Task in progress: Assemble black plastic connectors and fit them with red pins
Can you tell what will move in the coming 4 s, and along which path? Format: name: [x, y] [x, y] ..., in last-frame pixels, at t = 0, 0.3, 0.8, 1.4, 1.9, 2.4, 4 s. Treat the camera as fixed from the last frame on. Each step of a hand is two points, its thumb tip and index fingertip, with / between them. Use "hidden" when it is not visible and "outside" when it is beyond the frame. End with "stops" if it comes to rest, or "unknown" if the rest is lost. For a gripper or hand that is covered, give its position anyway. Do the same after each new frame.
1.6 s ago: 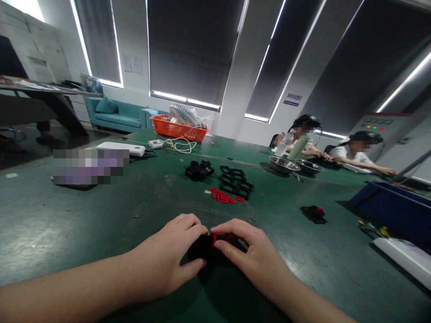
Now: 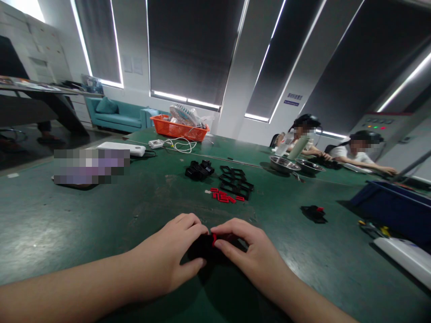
black connector with red pin: [213, 244] [213, 244] [212, 244] [213, 244] [212, 245] [212, 244] [258, 222]
right hand: [218, 242]/[209, 235] [218, 242]/[209, 235] [218, 243]/[210, 237] [218, 243]/[210, 238] [218, 244]/[209, 236] [218, 255]/[207, 232] [257, 226]/[258, 219]

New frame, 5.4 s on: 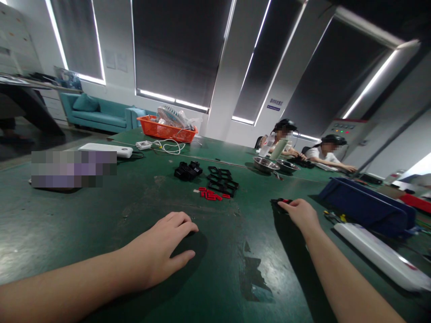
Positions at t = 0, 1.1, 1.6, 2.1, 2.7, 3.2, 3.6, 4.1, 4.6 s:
black plastic connector body: hidden hidden hidden hidden hidden [191, 175] [192, 182] [192, 195] [196, 215]
right hand: [279, 201]/[285, 207] [268, 204]/[269, 202] [251, 201]/[251, 205] [231, 197]/[237, 210] [195, 188]/[197, 180] [185, 181]/[187, 173] [183, 184]/[184, 176] [196, 200]/[187, 190] [205, 222]/[191, 207]

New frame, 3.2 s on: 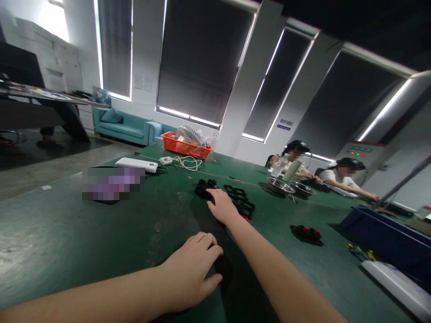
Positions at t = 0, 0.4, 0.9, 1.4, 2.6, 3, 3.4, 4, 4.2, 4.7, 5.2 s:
black plastic connector body: [210, 195] [212, 202] [213, 216] [221, 238] [226, 246] [225, 248] [225, 250] [226, 257] stops
left hand: [218, 276]/[223, 259] [218, 277]/[224, 259] [218, 276]/[224, 260] [214, 277]/[222, 261] [212, 277]/[223, 263] [213, 277]/[223, 265] [211, 276]/[224, 270] [213, 277]/[226, 278] stops
right hand: [205, 200]/[206, 192] [204, 204]/[204, 196] [217, 221]/[209, 210] [229, 247]/[216, 229] [231, 251]/[221, 238] [231, 256]/[222, 243] [231, 258]/[224, 246] [237, 267]/[228, 255] stops

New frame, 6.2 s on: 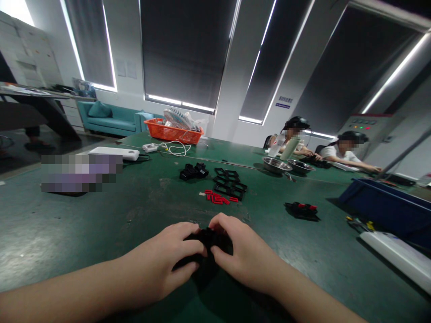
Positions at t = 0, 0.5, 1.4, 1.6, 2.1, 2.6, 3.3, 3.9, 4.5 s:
black rectangular plastic frame: hidden hidden hidden hidden hidden [235, 193] [235, 194] [246, 206] [239, 211]
right hand: [218, 249]/[209, 237] [218, 249]/[210, 237] [218, 249]/[210, 237] [218, 249]/[209, 237] [219, 227]/[217, 216] [242, 207]/[238, 195] [244, 208]/[237, 197] [244, 208]/[239, 203] [242, 213]/[236, 206]

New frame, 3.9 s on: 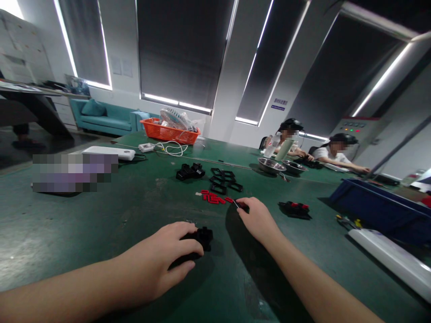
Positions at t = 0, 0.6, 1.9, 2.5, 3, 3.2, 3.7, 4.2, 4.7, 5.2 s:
black rectangular plastic frame: [241, 205] [234, 210] [220, 212] [218, 222] [217, 223] [217, 223] [218, 226] [217, 225] [219, 215] [204, 228]
left hand: [188, 262]/[204, 258] [188, 263]/[203, 258] [188, 262]/[205, 259] [188, 262]/[204, 259] [188, 263]/[204, 260] [188, 262]/[203, 259] [188, 261]/[206, 258] [189, 262]/[206, 258] [186, 254]/[193, 248] [189, 243]/[194, 213]
right hand: [239, 208]/[235, 202] [237, 212]/[232, 205] [221, 214]/[219, 206] [223, 212]/[223, 212] [223, 212]/[223, 214] [222, 214]/[222, 215] [221, 236]/[215, 217] [225, 234]/[214, 216] [224, 224]/[215, 204] [212, 242]/[201, 218]

